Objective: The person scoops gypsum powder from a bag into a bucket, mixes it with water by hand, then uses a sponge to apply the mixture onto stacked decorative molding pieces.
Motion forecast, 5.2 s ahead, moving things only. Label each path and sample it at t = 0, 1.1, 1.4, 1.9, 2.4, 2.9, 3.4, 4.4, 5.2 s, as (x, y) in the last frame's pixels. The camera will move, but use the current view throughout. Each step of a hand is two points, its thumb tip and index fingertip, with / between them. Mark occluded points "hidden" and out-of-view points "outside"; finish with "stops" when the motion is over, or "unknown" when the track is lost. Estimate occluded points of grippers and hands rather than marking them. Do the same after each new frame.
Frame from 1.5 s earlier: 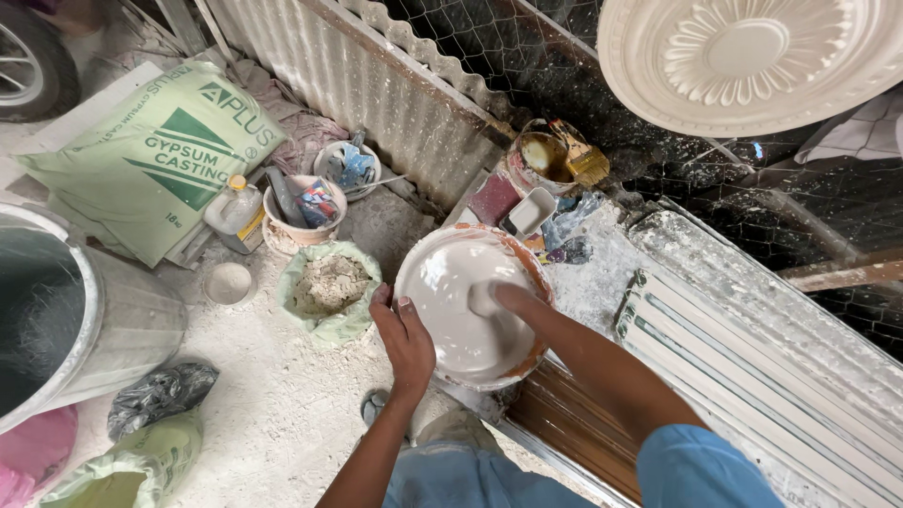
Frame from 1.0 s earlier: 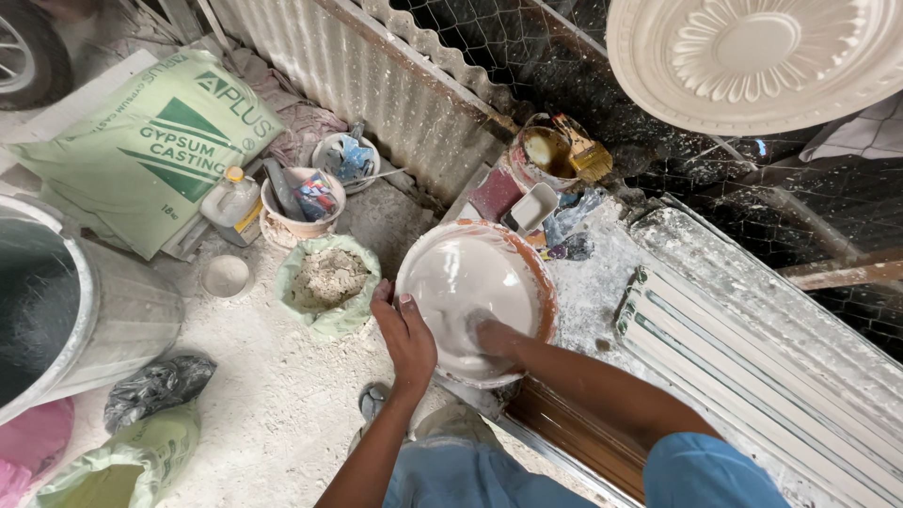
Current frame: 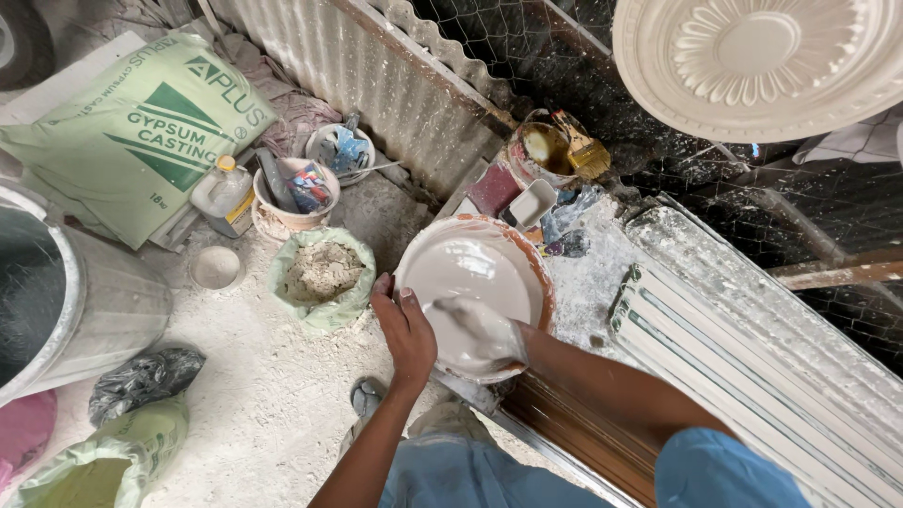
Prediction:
right hand: (444, 306)/(431, 308) (468, 306)/(480, 311) (434, 310)/(445, 313) (452, 284)/(461, 285) (471, 303)/(479, 299) (467, 335)/(473, 330) (452, 328)/(457, 324) (471, 310)/(474, 307) (467, 343)/(467, 339)

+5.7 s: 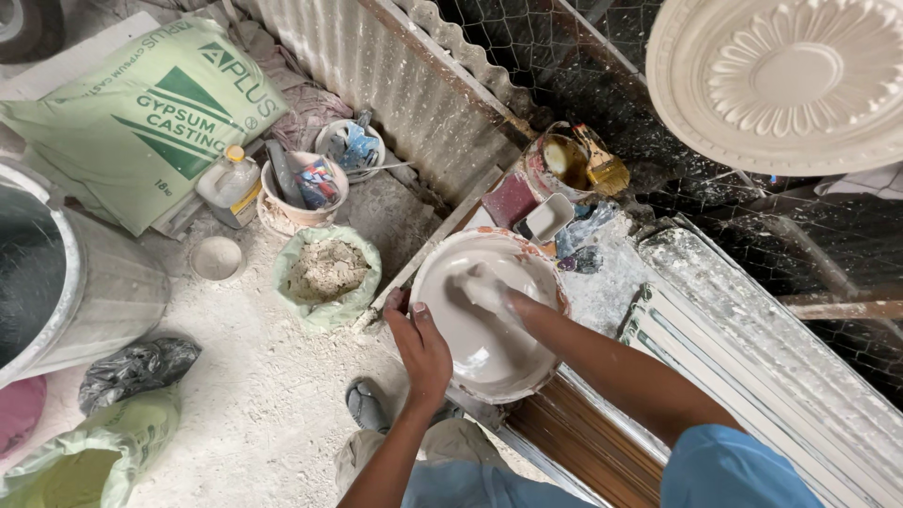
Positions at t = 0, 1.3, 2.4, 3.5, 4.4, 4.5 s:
white plastic scoop with black cap: (547, 217) (547, 217) (547, 217) (590, 231) (466, 219) (459, 216)
left hand: (419, 306)/(400, 290) (426, 306)/(406, 287) (599, 218)/(589, 189) (612, 222)/(598, 208) (501, 237)/(490, 216) (494, 231)/(481, 215)
right hand: (463, 291)/(462, 287) (482, 338)/(473, 332) (549, 302)/(552, 293) (627, 374)/(618, 368) (649, 451)/(642, 443) (650, 459)/(643, 451)

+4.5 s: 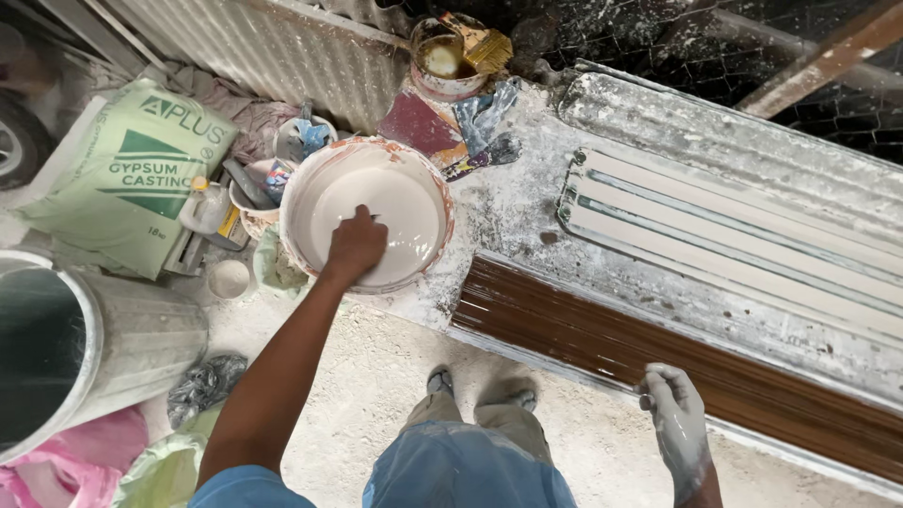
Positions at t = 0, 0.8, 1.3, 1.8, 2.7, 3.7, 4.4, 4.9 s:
white plastic scoop with black cap: (367, 226) (383, 199) (460, 272) (444, 282) (555, 274) outside outside outside
left hand: (378, 226)/(367, 218) (342, 208)/(354, 185) (423, 276)/(429, 256) (412, 286)/(414, 268) (522, 276)/(522, 252) outside outside outside
right hand: (653, 374)/(647, 368) (666, 385)/(660, 379) (676, 393)/(670, 392) (676, 410)/(674, 406) (764, 425)/(760, 417) outside outside outside

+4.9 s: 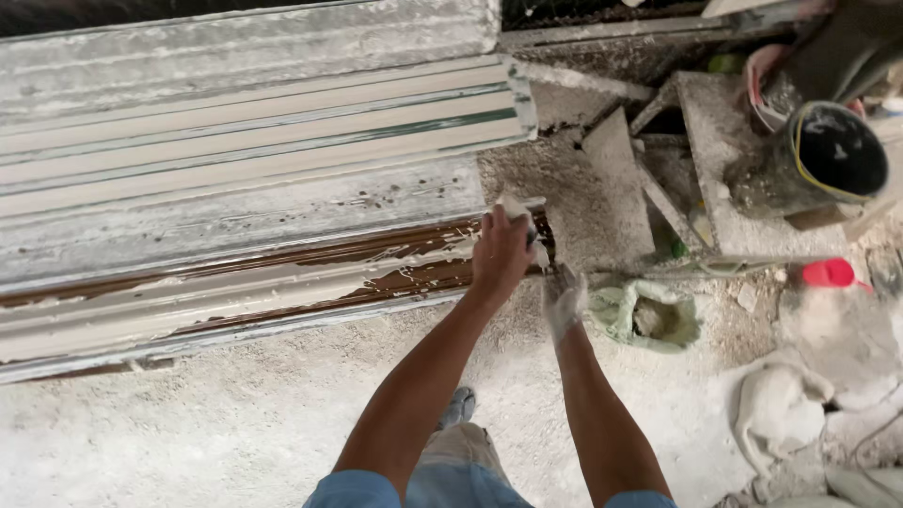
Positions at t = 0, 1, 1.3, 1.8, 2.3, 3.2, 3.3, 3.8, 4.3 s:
white plastic scoop with black cap: (516, 223) (8, 320) outside outside outside outside outside hidden hidden
left hand: (535, 252)/(522, 223) (122, 314)/(86, 296) (71, 308)/(49, 295) outside outside outside outside (27, 313)/outside (171, 297)/(135, 315)
right hand: (582, 277)/(559, 263) (271, 230)/(262, 230) (218, 218)/(209, 223) outside outside outside outside (25, 301)/(5, 294) (170, 287)/(153, 280)

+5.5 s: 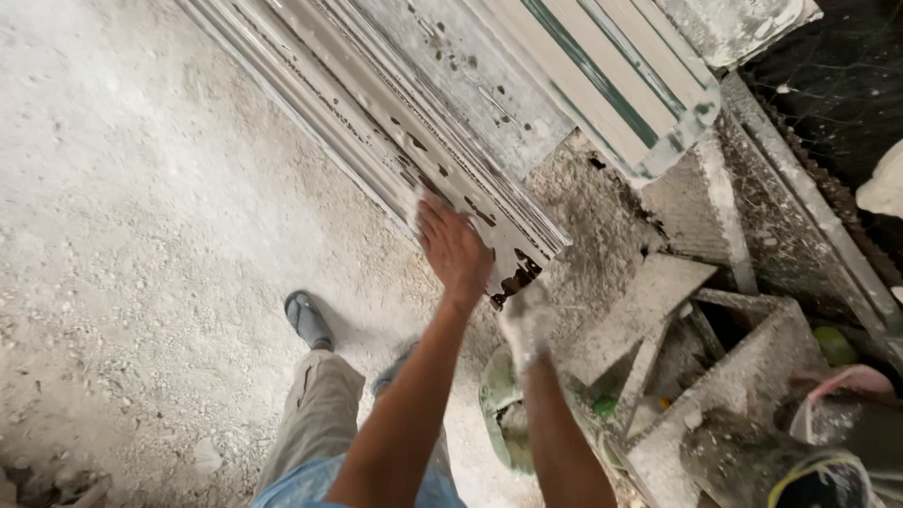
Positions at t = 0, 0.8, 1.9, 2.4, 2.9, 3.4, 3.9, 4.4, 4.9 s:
left hand: (463, 224)/(427, 198) (157, 195)/(234, 178) outside outside outside outside outside outside outside
right hand: (532, 294)/(527, 270) (443, 231)/(465, 182) outside outside outside outside outside outside outside

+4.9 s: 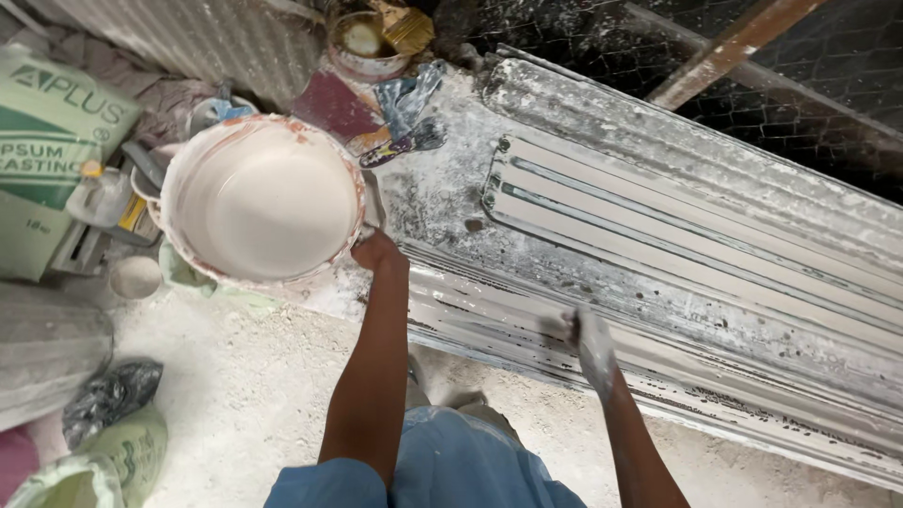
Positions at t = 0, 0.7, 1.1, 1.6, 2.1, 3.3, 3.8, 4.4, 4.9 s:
white plastic scoop with black cap: (371, 207) (334, 201) (312, 239) (311, 225) (380, 245) (402, 346) (573, 386) (794, 437) outside
left hand: (370, 219)/(361, 220) (322, 203)/(301, 165) (317, 247)/(309, 221) (276, 228)/(286, 206) (312, 237)/(323, 212) (362, 323)/(361, 297) (514, 353)/(517, 328) (717, 401)/(721, 381) (834, 429)/(845, 405)
right hand: (582, 307)/(568, 321) (602, 338)/(585, 347) (602, 340)/(587, 349) (607, 345)/(593, 353) (617, 365)/(609, 373) (654, 454)/(645, 460) (726, 489)/(714, 491) outside outside

